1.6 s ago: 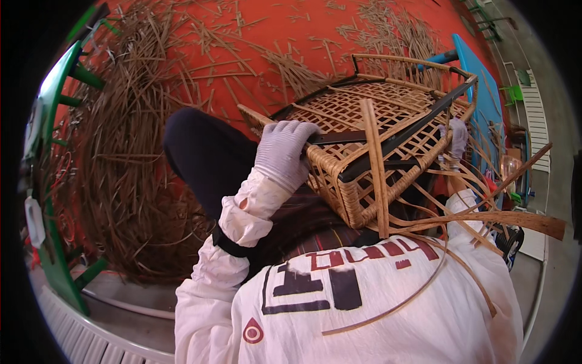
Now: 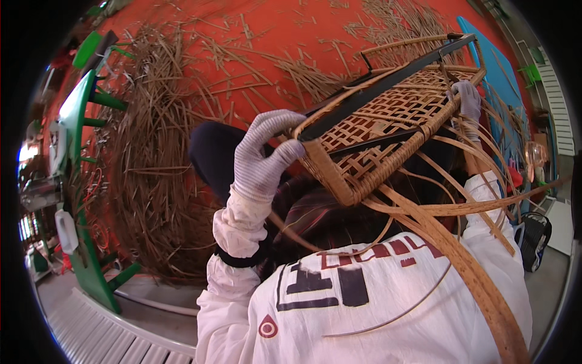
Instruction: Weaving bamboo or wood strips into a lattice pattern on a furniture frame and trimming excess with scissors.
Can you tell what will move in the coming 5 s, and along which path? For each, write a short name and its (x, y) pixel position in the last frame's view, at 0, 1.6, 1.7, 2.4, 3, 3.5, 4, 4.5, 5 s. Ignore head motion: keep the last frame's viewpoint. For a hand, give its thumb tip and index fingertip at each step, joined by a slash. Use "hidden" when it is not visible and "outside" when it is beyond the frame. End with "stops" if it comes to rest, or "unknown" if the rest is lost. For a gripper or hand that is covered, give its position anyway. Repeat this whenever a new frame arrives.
woven lattice furniture frame: (382, 123) (360, 71) (358, 68) (342, 47) (340, 38) stops
left hand: (305, 151)/(299, 125) (243, 129)/(232, 108) (246, 131)/(234, 109) (242, 107)/(223, 80) (229, 89)/(219, 60) (228, 88)/(215, 56) (240, 65)/(226, 55) (216, 63)/(198, 70) (214, 80)/(196, 56)
right hand: (449, 93)/(454, 90) (436, 46)/(436, 40) (433, 43)/(434, 38) (414, 9)/(411, 5) (407, 0)/outside outside outside outside outside

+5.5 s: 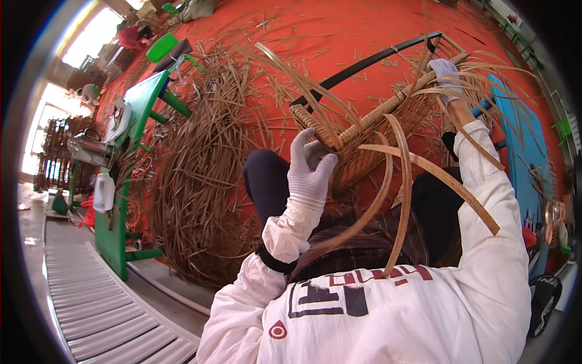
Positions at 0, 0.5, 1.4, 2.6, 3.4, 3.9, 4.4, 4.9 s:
woven lattice furniture frame: (377, 114) (369, 120) (396, 122) (394, 116) (391, 117) (392, 117) (378, 124) (384, 123)
left hand: (333, 156)/(314, 131) (322, 163)/(312, 145) (339, 150)/(355, 134) (347, 151)/(358, 141) (344, 150)/(354, 134) (340, 144)/(349, 133) (326, 163)/(328, 150) (350, 164)/(338, 151)
right hand: (435, 70)/(433, 67) (445, 77)/(436, 65) (374, 186)/(374, 177) (347, 172)/(355, 167) (350, 163)/(355, 159) (351, 161)/(355, 156) (363, 175)/(363, 169) (356, 178)/(358, 168)

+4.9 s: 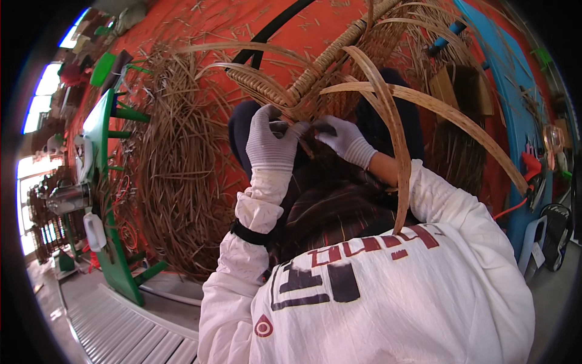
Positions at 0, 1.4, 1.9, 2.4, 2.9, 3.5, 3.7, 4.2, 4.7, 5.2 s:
woven lattice furniture frame: (332, 64) (365, 112) (385, 124) (385, 121) (364, 130) (435, 108) (444, 104) (417, 107) (403, 122) (416, 118)
bunch of bamboo weaving strips: hidden (299, 98) (423, 121) (424, 146) (385, 215) (379, 179) (380, 193) (365, 217) (412, 168) (416, 154)
left hand: (301, 123)/(283, 113) (357, 180)/(354, 167) (351, 189)/(354, 180) (336, 187)/(343, 177) (318, 163)/(321, 154) (390, 158)/(386, 124) (385, 144)/(383, 120) (351, 144)/(358, 126) (346, 138)/(350, 127) (342, 135)/(347, 125)
right hand: (319, 137)/(319, 124) (357, 132)/(344, 106) (421, 147)/(410, 108) (431, 163)/(413, 142) (403, 172)/(386, 158) (407, 138)/(402, 128) (417, 137)/(412, 125) (385, 156)/(383, 146) (443, 159)/(432, 144) (457, 135)/(460, 124)

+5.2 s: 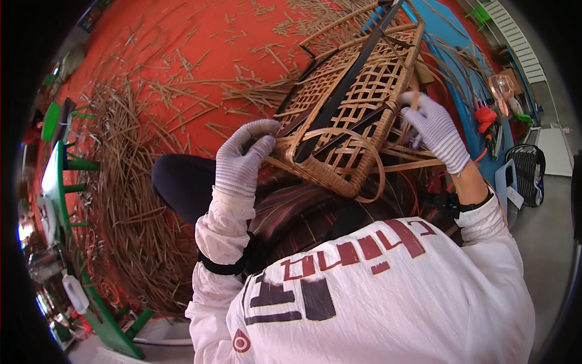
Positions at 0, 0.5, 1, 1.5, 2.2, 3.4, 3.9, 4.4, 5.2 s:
woven lattice furniture frame: (350, 100) (324, 111) (313, 114) (299, 126) (298, 124) (292, 130) (299, 118) (294, 118) (311, 115)
bunch of bamboo weaving strips: (359, 141) (302, 151) (269, 154) (250, 161) (245, 164) (246, 178) (258, 158) (251, 167) (294, 174)
left hand: (269, 140)/(273, 128) (251, 153)/(254, 140) (229, 149)/(231, 140) (206, 158)/(204, 150) (205, 165)/(203, 157) (260, 165)/(265, 149) (271, 153)/(277, 149) (276, 176)/(276, 169) (282, 173)/(296, 180)
right hand: (403, 109)/(404, 97) (325, 173)/(323, 144) (301, 172)/(290, 155) (313, 187)/(306, 155) (287, 193)/(286, 160) (305, 204)/(304, 169) (300, 169)/(295, 148) (274, 174)/(283, 160) (317, 192)/(308, 169)

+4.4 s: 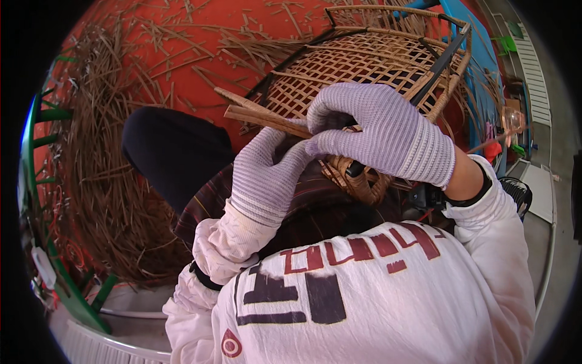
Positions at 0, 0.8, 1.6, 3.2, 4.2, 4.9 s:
woven lattice furniture frame: (359, 75) (375, 79) (455, 76) (273, 84) (268, 83) (329, 71)
bunch of bamboo weaving strips: (277, 123) (332, 144) hidden (281, 86) (268, 90) (264, 87)
left hand: (311, 142)/(308, 132) (313, 139)/(324, 150) (301, 56)/(328, 64) (283, 156)/(265, 146) (279, 160)/(266, 153) (248, 142)/(247, 139)
right hand: (318, 140)/(328, 125) (363, 177)/(360, 144) (354, 128)/(362, 86) (277, 118)/(278, 99) (260, 80)/(270, 99) (253, 73)/(261, 85)

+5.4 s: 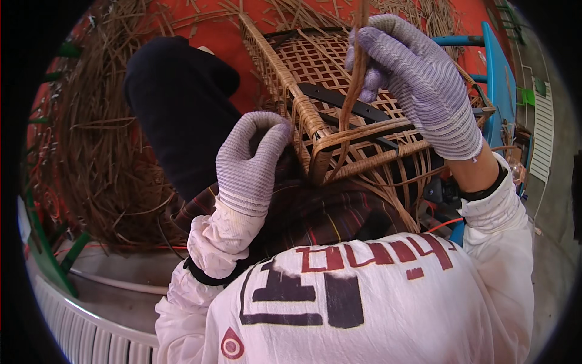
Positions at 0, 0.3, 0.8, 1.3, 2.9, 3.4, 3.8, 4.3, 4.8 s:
pink-handled scissors: hidden hidden hidden hidden (526, 174) (525, 167) (543, 164) hidden hidden
bunch of bamboo weaving strips: (356, 82) (336, 80) (375, 150) (379, 136) hidden hidden hidden (488, 80) (430, 32)
left hand: (286, 129)/(286, 126) (311, 104)/(306, 87) (260, 120)/(267, 106) (284, 146)/(284, 132) (519, 71)/(514, 84) (504, 64)/(494, 60) (476, 32)/(458, 18) (499, 88)/(484, 76) (438, 51)/(428, 38)
right hand: (374, 36)/(353, 36) (341, 54)/(332, 56) (403, 167)/(398, 151) (385, 146)/(377, 116) (526, 195)/(527, 196) (519, 165)/(519, 170) (543, 174)/(541, 170) (555, 141)/(536, 120) (528, 118)/(494, 59)

